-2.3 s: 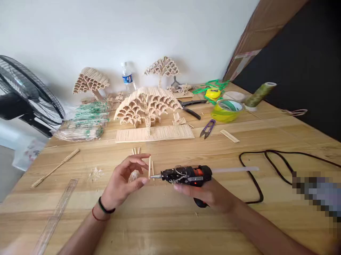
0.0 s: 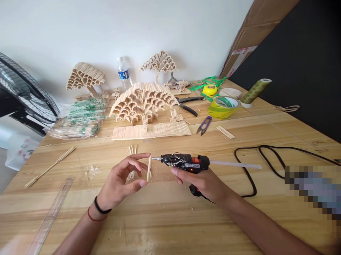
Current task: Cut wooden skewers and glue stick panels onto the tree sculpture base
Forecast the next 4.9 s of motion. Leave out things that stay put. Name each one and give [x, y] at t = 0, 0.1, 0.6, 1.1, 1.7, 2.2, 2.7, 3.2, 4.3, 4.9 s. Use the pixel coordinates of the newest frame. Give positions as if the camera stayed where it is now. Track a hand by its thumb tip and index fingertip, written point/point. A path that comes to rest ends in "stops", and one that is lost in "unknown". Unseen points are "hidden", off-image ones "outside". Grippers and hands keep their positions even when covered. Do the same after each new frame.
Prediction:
black hot glue gun: [185, 164] [185, 163] [185, 163] [185, 164] [172, 163] [153, 164] [179, 158] [180, 170] [179, 173] [181, 174]
short wooden stick: [149, 169] [149, 169] [149, 169] [148, 168] [132, 153] [130, 155] [144, 164] [150, 170] [152, 171] [152, 173]
short wooden stick: [151, 172] [151, 172] [151, 172] [151, 172] [151, 172] [151, 172] [155, 163] [154, 170] stops
left hand: [146, 181]/[141, 173] [146, 181]/[141, 173] [147, 181]/[143, 172] [146, 180]/[142, 171] [132, 160]/[124, 161] [128, 163]/[123, 163] [141, 174]/[134, 172] [148, 181]/[139, 178] [152, 184]/[144, 181] [153, 187]/[144, 177]
right hand: [170, 169]/[183, 182] [170, 168]/[183, 182] [170, 168]/[183, 180] [170, 171]/[181, 182] [162, 173]/[169, 167] [152, 177]/[150, 165] [162, 170]/[160, 152] [156, 183]/[156, 157] [155, 184]/[156, 161] [156, 189]/[158, 165]

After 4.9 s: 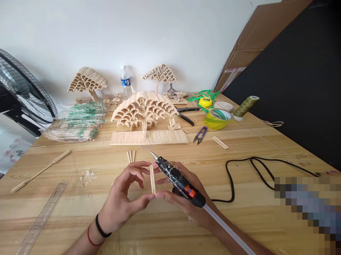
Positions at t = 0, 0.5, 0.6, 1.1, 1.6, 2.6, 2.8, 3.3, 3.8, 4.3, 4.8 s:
left hand: [152, 194]/[143, 184] [151, 197]/[144, 186] [151, 196]/[144, 187] [151, 196]/[144, 187] [152, 196]/[142, 186] [153, 196]/[147, 166] [153, 198]/[147, 167] [153, 197]/[148, 166] [153, 197]/[146, 161] [153, 197]/[147, 163] [153, 197]/[146, 164]
right hand: [155, 197]/[158, 172] [155, 196]/[159, 171] [155, 196]/[160, 172] [156, 198]/[161, 176] [158, 197]/[164, 175] [157, 196]/[166, 180] [157, 196]/[166, 180] [157, 196]/[166, 180] [157, 197]/[166, 181] [157, 198]/[165, 182] [157, 199]/[166, 184]

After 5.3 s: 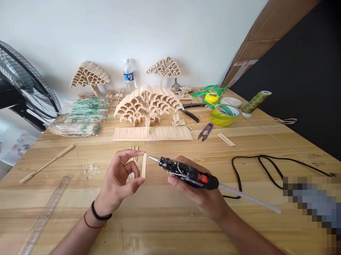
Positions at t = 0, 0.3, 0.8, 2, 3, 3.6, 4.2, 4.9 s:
black hot glue gun: [189, 174] [187, 174] [184, 179] [185, 176] [187, 172] [187, 169] [188, 168] [163, 164]
short wooden stick: [143, 166] [136, 159] [141, 163] [142, 164] [145, 166] [146, 168] [146, 169] [117, 152]
short wooden stick: [145, 166] [139, 159] [143, 162] [144, 164] [147, 167] [148, 168] [148, 170] [119, 152]
left hand: [144, 177]/[136, 155] [136, 170]/[130, 150] [140, 174]/[133, 154] [142, 177]/[136, 156] [144, 181]/[140, 157] [145, 183]/[142, 159] [146, 184]/[142, 159] [117, 153]/[114, 144]
right hand: [167, 177]/[176, 181] [167, 178]/[173, 184] [165, 185]/[166, 189] [167, 180]/[168, 187] [170, 174]/[173, 184] [171, 171]/[180, 181] [171, 171]/[180, 182] [156, 169]/[162, 169]

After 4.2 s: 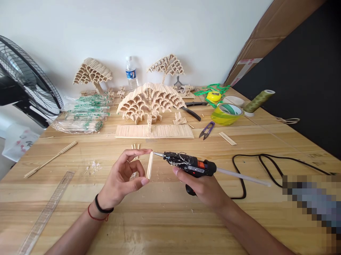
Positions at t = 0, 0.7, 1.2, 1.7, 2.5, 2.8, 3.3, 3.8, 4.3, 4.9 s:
black hot glue gun: [190, 165] [165, 161] [139, 148] [164, 152] [184, 174] [186, 174] stops
short wooden stick: [149, 165] [120, 148] [113, 148] [127, 155] [155, 172] [157, 173] [158, 175] stops
short wooden stick: [151, 166] [121, 148] [114, 148] [129, 155] [158, 172] [159, 173] [159, 175] stops
short wooden stick: [139, 147] [139, 147] [139, 147] [151, 155] [158, 174] [159, 175] [160, 176] stops
left hand: [148, 179]/[145, 155] [119, 149]/[117, 140] [113, 151]/[111, 138] [128, 162]/[125, 147] [156, 184]/[154, 162] [156, 187]/[154, 162] [157, 188]/[156, 163] [158, 191]/[155, 164] [159, 193]/[156, 165] [160, 193]/[157, 163]
right hand: [172, 167]/[181, 179] [158, 166]/[163, 166] [136, 160]/[137, 152] [149, 168]/[153, 151] [164, 190]/[166, 166] [164, 188]/[166, 164] [164, 190]/[168, 167] [164, 194]/[167, 168] [164, 194]/[169, 172] [164, 193]/[168, 165]

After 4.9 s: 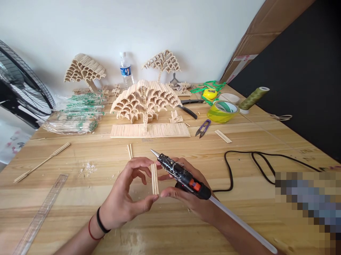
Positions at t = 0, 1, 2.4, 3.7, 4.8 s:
black hot glue gun: [183, 177] [182, 181] [190, 174] [192, 161] [189, 160]
short wooden stick: [153, 179] [153, 182] [154, 176] [162, 190] [162, 186]
short wooden stick: [155, 179] [155, 182] [155, 176] [163, 190] [163, 187]
short wooden stick: [157, 179] [157, 182] [158, 176] [166, 191] [166, 188]
left hand: [156, 195]/[152, 165] [156, 197]/[152, 170] [154, 191]/[151, 161] [159, 208]/[162, 174] [158, 203]/[166, 170]
right hand: [159, 196]/[164, 166] [158, 194]/[165, 177] [170, 173]/[167, 169] [169, 168]/[171, 172] [169, 166]/[169, 172]

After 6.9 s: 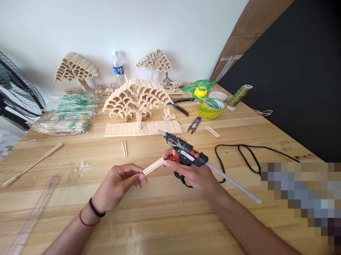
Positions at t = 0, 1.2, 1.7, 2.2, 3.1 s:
black hot glue gun: [185, 151] [182, 152] [185, 154] [189, 158] [190, 158]
left hand: [146, 175]/[147, 181] [143, 167]/[141, 169] stops

